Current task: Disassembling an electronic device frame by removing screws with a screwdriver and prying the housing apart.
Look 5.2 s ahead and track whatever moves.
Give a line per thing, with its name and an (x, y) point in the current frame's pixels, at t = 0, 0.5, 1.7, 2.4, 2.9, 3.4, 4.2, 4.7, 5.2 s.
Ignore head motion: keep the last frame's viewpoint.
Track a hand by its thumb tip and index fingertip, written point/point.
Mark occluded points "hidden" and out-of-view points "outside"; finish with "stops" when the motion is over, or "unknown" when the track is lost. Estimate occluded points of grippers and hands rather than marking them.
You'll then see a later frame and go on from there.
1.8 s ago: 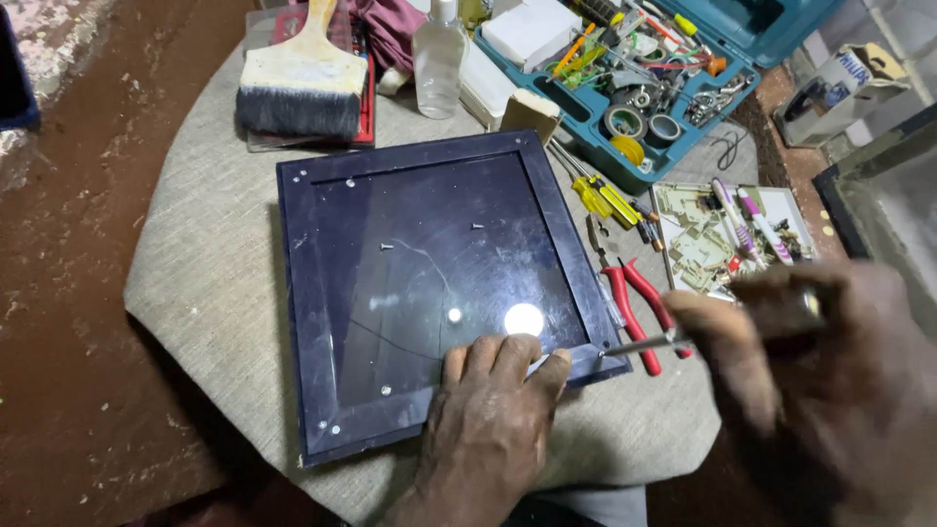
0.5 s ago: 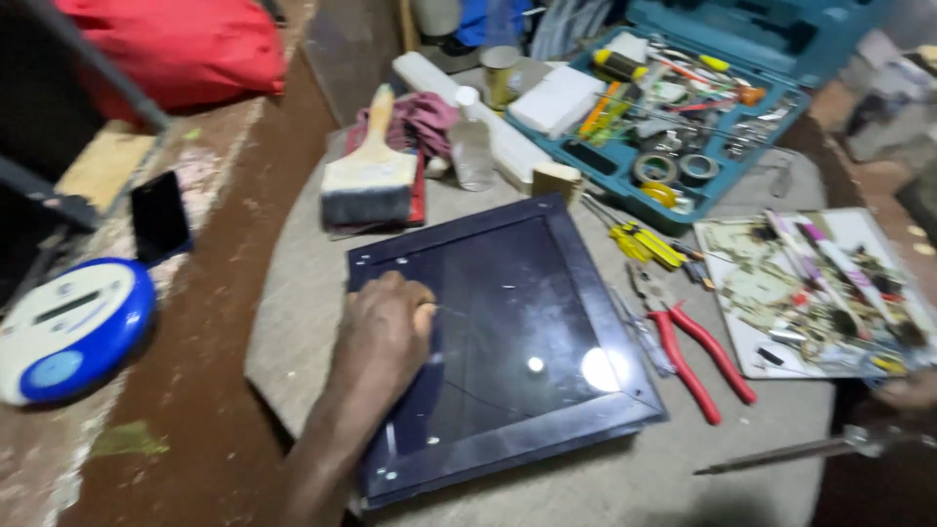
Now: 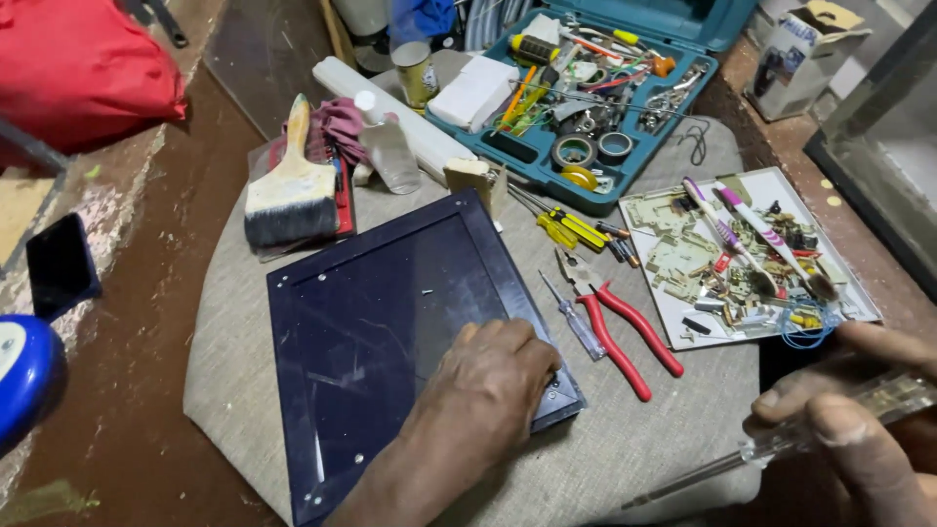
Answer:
clear-handled screwdriver: (783, 444) (759, 446) (649, 352) (631, 351) (608, 344) (565, 347) (556, 321) (557, 337) (559, 343)
left hand: (540, 370)/(545, 376) (561, 391)/(559, 391) (537, 376)/(555, 392) (538, 375)/(555, 395) (537, 376)/(555, 394) (539, 378)/(528, 400) (539, 384)/(539, 385) (554, 385)/(554, 382) (528, 385)/(538, 389)
right hand: (833, 400)/(850, 327) (800, 409)/(816, 341) (660, 356)/(690, 269) (639, 353)/(650, 269) (567, 363)/(591, 294) (521, 359)/(528, 302) (516, 337)/(518, 254) (549, 467)/(516, 271) (556, 353)/(540, 288)

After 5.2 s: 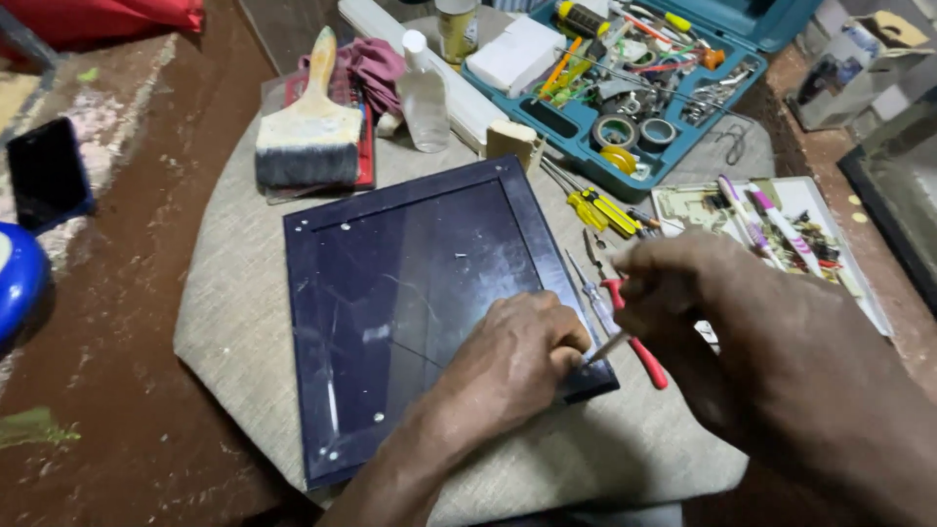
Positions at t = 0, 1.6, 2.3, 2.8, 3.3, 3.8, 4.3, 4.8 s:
clear-handled screwdriver: (641, 322) (646, 313) (722, 322) (674, 412) (537, 390) (595, 342) (322, 433) (336, 435)
small silver screw: (460, 255) (460, 255) (461, 254) (430, 261) (316, 370) (287, 377) hidden hidden
left hand: (578, 362)/(578, 368) (590, 360)/(589, 361) (455, 260)/(454, 233) (415, 264)/(417, 270) (306, 382)/(315, 387) (285, 387)/(291, 389) (229, 433)/(256, 420) (220, 436)/(250, 420)
right hand: (633, 332)/(629, 263) (626, 323)/(655, 242) (724, 305)/(784, 241) (634, 366)/(614, 316) (513, 412)/(494, 379) (573, 347)/(556, 295) (349, 411)/(357, 372) (331, 432)/(330, 404)

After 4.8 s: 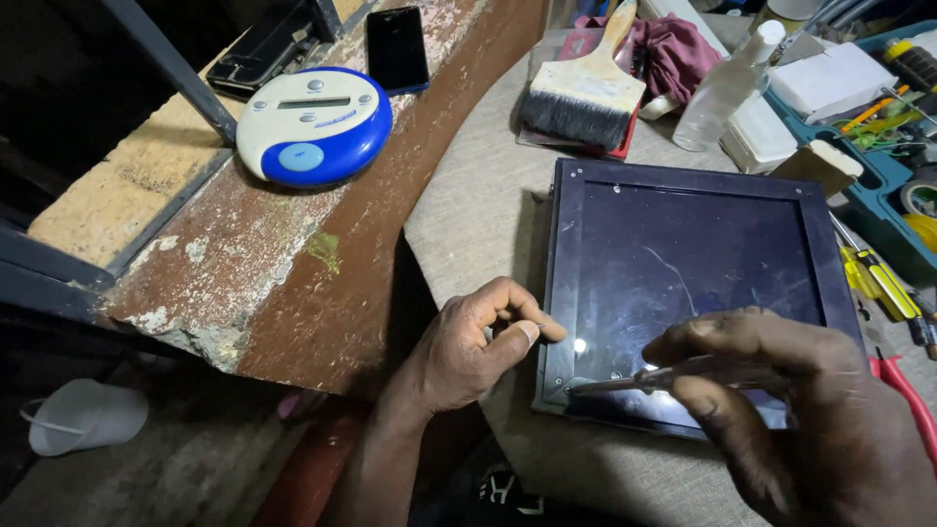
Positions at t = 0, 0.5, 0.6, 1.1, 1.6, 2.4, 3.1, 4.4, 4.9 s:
clear-handled screwdriver: (671, 379) (665, 374) (667, 377) (675, 380) (647, 362) (647, 339) (638, 398) outside outside
left hand: (528, 332)/(547, 330) (526, 338)/(548, 332) (526, 343)/(549, 337) (517, 353)/(532, 349) (517, 349)/(532, 346) (518, 350)/(532, 348) (519, 351)/(538, 348) (839, 183)/(827, 185) (834, 183)/(819, 193)
right hand: (677, 374)/(662, 348) (605, 375)/(673, 329) (592, 367)/(662, 332) (611, 374)/(682, 333) (617, 398)/(630, 304) (614, 361)/(661, 273) (619, 432)/(592, 325) outside outside

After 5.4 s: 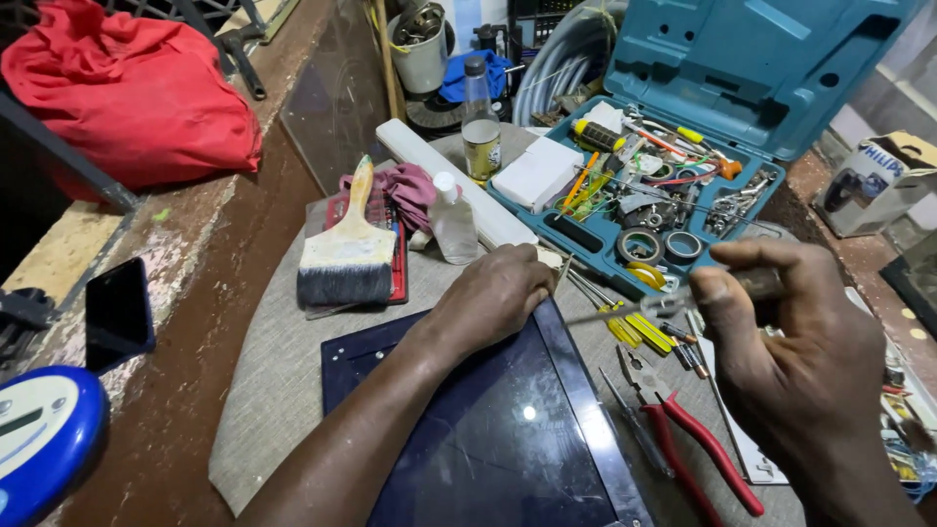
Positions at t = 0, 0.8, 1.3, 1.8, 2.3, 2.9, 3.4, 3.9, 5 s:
clear-handled screwdriver: (674, 302) (620, 261) (644, 269) (648, 272) (643, 274) (619, 260) (622, 260) (631, 259) (609, 257)
left hand: (547, 288)/(542, 298) (532, 292)/(548, 288) (527, 283)/(530, 285) (532, 289)/(541, 285) stops
right hand: (710, 277)/(724, 257) (630, 247)/(642, 223) (665, 245)/(674, 231) (668, 244)/(678, 232) (667, 245)/(675, 235) (636, 243)/(642, 218) (642, 241)/(651, 217) (648, 244)/(659, 218) (621, 249)/(622, 215)

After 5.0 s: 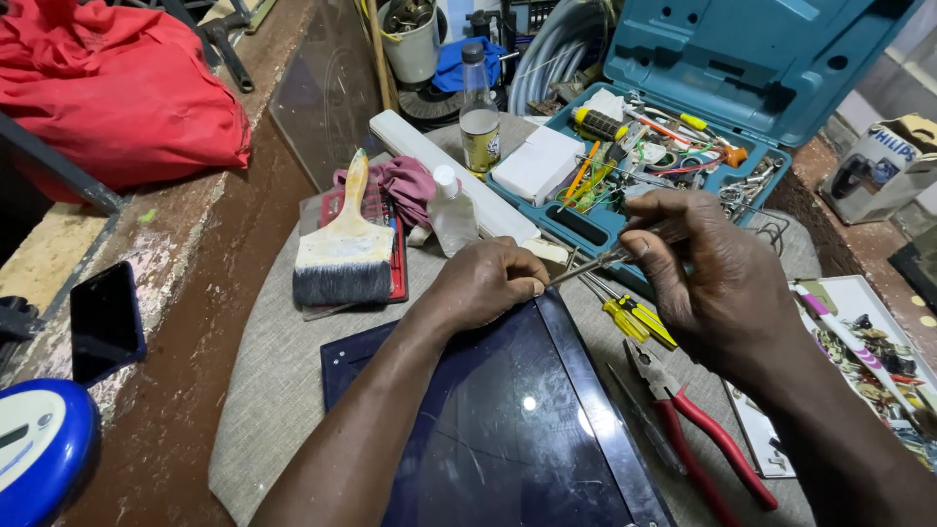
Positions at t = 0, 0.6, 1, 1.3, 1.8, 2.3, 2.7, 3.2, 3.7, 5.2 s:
dark blue square device frame with glass panel: (473, 432) (473, 432) (473, 432) (473, 432) (473, 432) (473, 432) (473, 432) (477, 439) (491, 438) (463, 454)
clear-handled screwdriver: (622, 252) (593, 234) (578, 236) (560, 233) (570, 244) (593, 250) (661, 297) hidden hidden (690, 507)
left hand: (538, 286)/(547, 282) (538, 287)/(545, 285) (533, 287)/(544, 278) (533, 286)/(541, 286) (536, 283)/(546, 285) (536, 285)/(548, 284) (532, 285)/(546, 282) (452, 318)/(465, 286) outside (261, 522)/(274, 503)
right hand: (635, 243)/(635, 207) (585, 228)/(594, 181) (581, 210)/(587, 178) (550, 211)/(557, 169) (573, 230)/(573, 171) (600, 238)/(605, 190) (654, 245)/(635, 224) (547, 290)/(543, 272) (533, 299)/(537, 292) (611, 383)/(627, 390)

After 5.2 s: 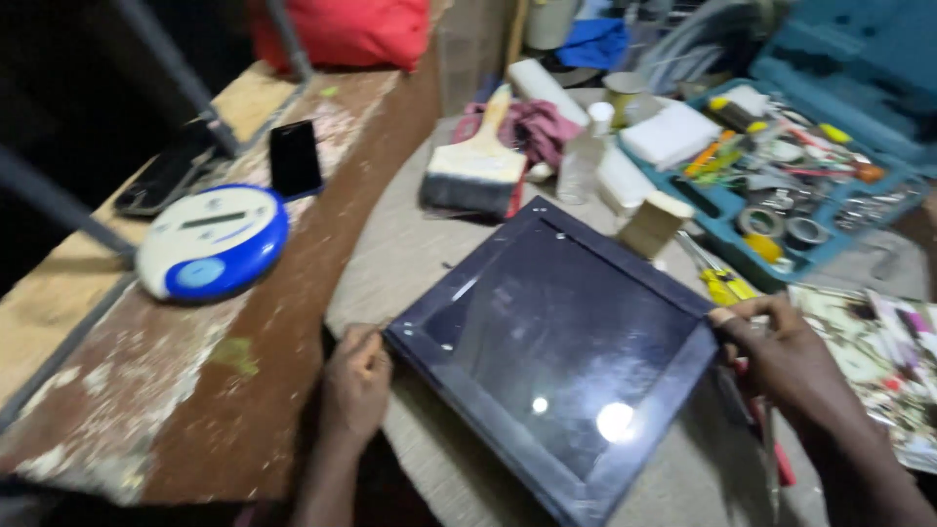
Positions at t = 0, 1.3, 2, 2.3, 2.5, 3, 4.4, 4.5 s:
dark blue square device frame with glass panel: (553, 348) (548, 337) (545, 335) stops
clear-handled screwdriver: (764, 427) (801, 462) hidden hidden hidden hidden hidden hidden
left hand: (378, 351)/(386, 342) (708, 445)/(703, 407) (704, 435)/(704, 408) (700, 437)/(698, 409) (699, 433)/(697, 408) (702, 439)/(700, 411) (700, 419)/(692, 430) (709, 423)/(699, 417)
right hand: (716, 313)/(727, 323) (764, 451)/(749, 431) (728, 443)/(714, 436) (714, 438)/(708, 445) (712, 440)/(711, 445) (714, 425)/(702, 432) (705, 415)/(714, 439) (709, 419)/(714, 439)

